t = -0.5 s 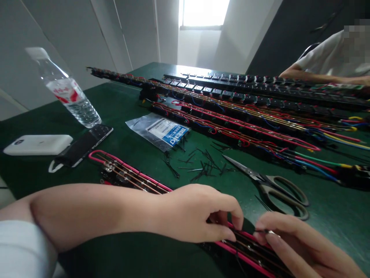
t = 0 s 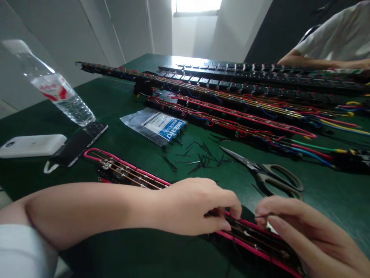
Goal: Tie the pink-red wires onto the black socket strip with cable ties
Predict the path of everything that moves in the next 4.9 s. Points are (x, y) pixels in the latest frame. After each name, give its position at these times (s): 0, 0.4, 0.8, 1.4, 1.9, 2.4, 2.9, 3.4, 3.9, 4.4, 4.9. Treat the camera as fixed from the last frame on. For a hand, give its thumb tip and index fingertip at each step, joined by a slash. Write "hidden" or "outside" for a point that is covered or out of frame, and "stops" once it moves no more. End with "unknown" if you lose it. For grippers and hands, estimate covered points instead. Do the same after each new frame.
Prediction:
black socket strip with pink-red wires: (194, 212) (209, 217) (207, 216) (214, 220) (215, 222) (213, 221) (218, 221) stops
black cable tie: (263, 212) (270, 209) (265, 210) (274, 216) (251, 215) (241, 221) (239, 237) (242, 234) (240, 234) (240, 239) (240, 234)
left hand: (228, 224)/(233, 219) (223, 223)/(230, 222) (212, 228)/(220, 209) (225, 232)/(220, 210) (222, 231)/(220, 214) (218, 230)/(221, 216) (233, 244)/(217, 218) (231, 241)/(217, 220) (236, 244)/(216, 220) (238, 245)/(217, 219) (233, 241)/(216, 217)

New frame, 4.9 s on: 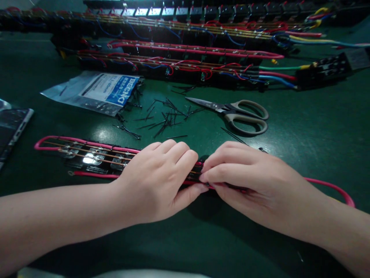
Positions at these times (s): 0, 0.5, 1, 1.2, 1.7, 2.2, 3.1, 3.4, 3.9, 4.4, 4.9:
right hand: (213, 176)/(203, 186) (214, 175)/(200, 174) (215, 167)/(212, 173) (211, 170)/(208, 174) (214, 176)/(207, 181) (214, 173)/(206, 181) (212, 178)/(207, 187) (211, 178)/(210, 185) (208, 182)/(207, 189) (212, 177)/(209, 187) (210, 178)/(210, 185)

